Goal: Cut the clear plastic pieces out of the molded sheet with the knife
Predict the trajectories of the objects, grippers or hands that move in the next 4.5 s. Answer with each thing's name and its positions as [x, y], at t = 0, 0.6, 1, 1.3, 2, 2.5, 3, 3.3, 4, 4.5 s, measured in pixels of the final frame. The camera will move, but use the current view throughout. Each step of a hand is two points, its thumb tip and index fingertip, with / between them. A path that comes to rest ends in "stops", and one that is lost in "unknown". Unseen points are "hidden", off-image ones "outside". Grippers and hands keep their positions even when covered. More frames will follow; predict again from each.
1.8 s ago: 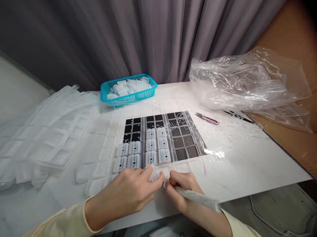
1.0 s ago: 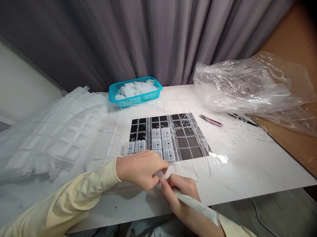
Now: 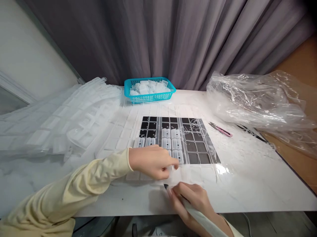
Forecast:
white craft knife: [194, 213] [180, 201] [181, 196] [184, 192] [207, 148] [193, 148] [193, 149] [193, 152] [190, 158] [191, 157]
clear molded plastic sheet: [172, 142] [169, 147] [168, 148] [168, 147] [168, 141] [171, 138] stops
small clear plastic piece: [171, 175] hidden hidden hidden [165, 171] [169, 167] [168, 169] [168, 169] [168, 169] [161, 175]
left hand: [164, 169]/[173, 172] [153, 199]/[164, 188] [153, 199]/[163, 193] [153, 201]/[164, 192] [161, 177]/[165, 179] [169, 164]/[169, 161] [170, 166]/[171, 167] [169, 166]/[170, 168] [171, 164]/[172, 168] [165, 171]/[167, 171]
right hand: [177, 191]/[178, 203] [167, 188]/[170, 194] [168, 185]/[170, 194] [168, 180]/[173, 194] [189, 145]/[187, 159] [176, 153]/[185, 155] [175, 149]/[184, 156] [174, 151]/[184, 158] [178, 158]/[186, 158] [180, 157]/[188, 157]

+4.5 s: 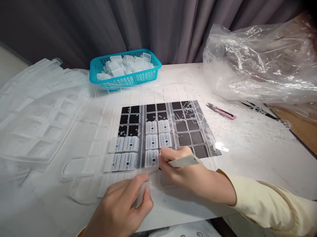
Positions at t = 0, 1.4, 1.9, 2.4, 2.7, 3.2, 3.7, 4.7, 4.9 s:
white craft knife: [180, 162] [181, 161] [193, 129] [190, 126] [189, 128] [188, 131] [188, 133] [200, 150] [200, 151]
small clear plastic piece: [142, 193] hidden [107, 59] hidden hidden hidden hidden hidden hidden
small clear plastic piece: [165, 159] [165, 159] [165, 159] [165, 159] [168, 151] [167, 153] stops
left hand: [146, 186]/[151, 184] [19, 147]/[38, 128] [111, 64]/[109, 57] [163, 146]/[157, 147] [170, 151]/[165, 156] [168, 151]/[170, 153] [166, 154]/[168, 156] [166, 167]/[159, 174] [168, 164]/[163, 171]
right hand: [167, 162]/[176, 164] [157, 164]/[174, 171] [175, 129]/[185, 138] [171, 134]/[179, 134] [172, 137]/[180, 136] [176, 141]/[183, 140] [176, 142]/[185, 140] [179, 155]/[193, 158] [177, 154]/[194, 162]

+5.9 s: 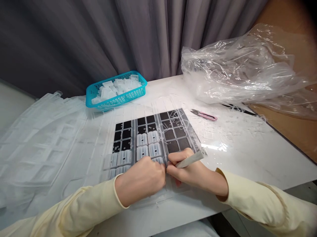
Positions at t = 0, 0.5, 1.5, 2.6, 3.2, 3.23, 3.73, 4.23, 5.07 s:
white craft knife: [187, 161] [186, 160] [168, 181] [169, 180] [165, 178] [165, 178] [186, 168] [166, 124] hidden
small clear plastic piece: [158, 161] [155, 156] [158, 165] [159, 159] [158, 158] [158, 158] [168, 149] [151, 125] hidden
left hand: [154, 173]/[151, 184] [152, 163]/[141, 174] [151, 179]/[150, 157] [155, 181]/[156, 144] [154, 163]/[157, 141] [153, 162]/[157, 141] [145, 165]/[157, 140] [157, 166]/[160, 145] [116, 138]/[115, 127]
right hand: [172, 168]/[182, 174] [173, 167]/[185, 170] [160, 176]/[165, 181] [163, 172]/[162, 179] [156, 168]/[158, 175] [156, 168]/[158, 175] [168, 151]/[178, 162] [139, 122]/[155, 119] unknown

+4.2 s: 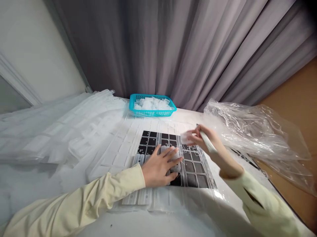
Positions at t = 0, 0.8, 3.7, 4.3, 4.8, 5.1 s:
white craft knife: [207, 141] hidden outside [223, 126] [212, 144] [213, 145]
clear molded plastic sheet: [166, 160] [166, 159] [194, 175] [161, 150] [172, 142] [174, 144]
small clear plastic piece: [144, 197] [144, 197] [144, 197] [144, 197] [187, 160] [182, 164]
left hand: [178, 175]/[183, 158] [148, 138]/[147, 130] [159, 84]/[113, 94] [158, 134]/[159, 132] [192, 156]/[190, 154] [193, 153]/[191, 153]

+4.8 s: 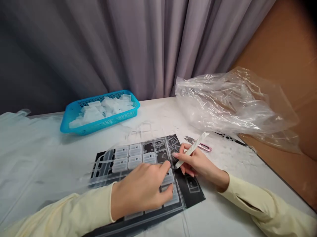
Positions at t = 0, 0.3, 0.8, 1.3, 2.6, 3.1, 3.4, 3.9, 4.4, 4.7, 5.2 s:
white craft knife: [191, 151] [193, 151] [196, 153] [197, 158] [202, 159] [207, 187] [208, 170] [203, 181] [198, 189] [195, 188] [192, 187]
clear molded plastic sheet: [134, 174] [141, 171] [145, 167] [146, 167] [147, 165] [148, 165] [147, 165] [137, 173] [132, 175] [132, 176] [130, 175]
small clear plastic piece: [168, 176] [165, 182] hidden hidden [168, 182] [167, 185] [171, 187] [175, 185] [177, 184] [177, 185] [180, 184]
left hand: [167, 182]/[164, 179] [170, 172]/[168, 169] [174, 166]/[167, 173] [173, 167]/[169, 177] [170, 162]/[164, 174] [169, 163]/[161, 175] [172, 166]/[165, 177] [190, 232]/[198, 206] [190, 230]/[200, 213] [188, 230]/[198, 215] [156, 190]/[169, 172]
right hand: [175, 153]/[183, 158] [177, 151]/[186, 157] [176, 153]/[184, 161] [177, 156]/[188, 162] [178, 155]/[189, 167] [180, 173]/[191, 177] [182, 162]/[195, 171] [183, 179]/[187, 181] [180, 182]/[187, 191] [178, 182]/[183, 190] [181, 183]/[178, 185]

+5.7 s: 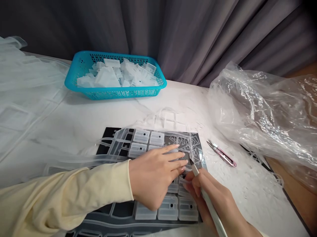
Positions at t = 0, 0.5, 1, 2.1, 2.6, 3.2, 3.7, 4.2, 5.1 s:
white craft knife: [208, 201] [205, 206] [257, 178] [241, 197] [243, 200] [244, 195] [244, 193] [244, 198] [241, 198]
clear molded plastic sheet: [140, 165] [139, 165] [140, 165] [158, 170] [160, 172] [166, 171] [167, 170] [164, 169] [170, 171]
small clear plastic piece: [185, 186] [184, 188] hidden [208, 175] [211, 176] [214, 178] [214, 177] [212, 178] [210, 179]
left hand: [168, 191]/[188, 170] [171, 193]/[188, 170] [175, 185]/[190, 172] [198, 189]/[193, 188] [203, 194]/[196, 192] [204, 193]/[202, 195] [203, 192]/[200, 195] [204, 192]/[199, 192] [201, 177]/[197, 189]
right hand: [196, 190]/[201, 199] [195, 200]/[194, 212] [217, 158]/[204, 163] [208, 182]/[224, 204] [211, 186]/[224, 206] [210, 184]/[225, 202] [213, 188]/[228, 203] [214, 188]/[225, 205] [214, 191]/[231, 208]

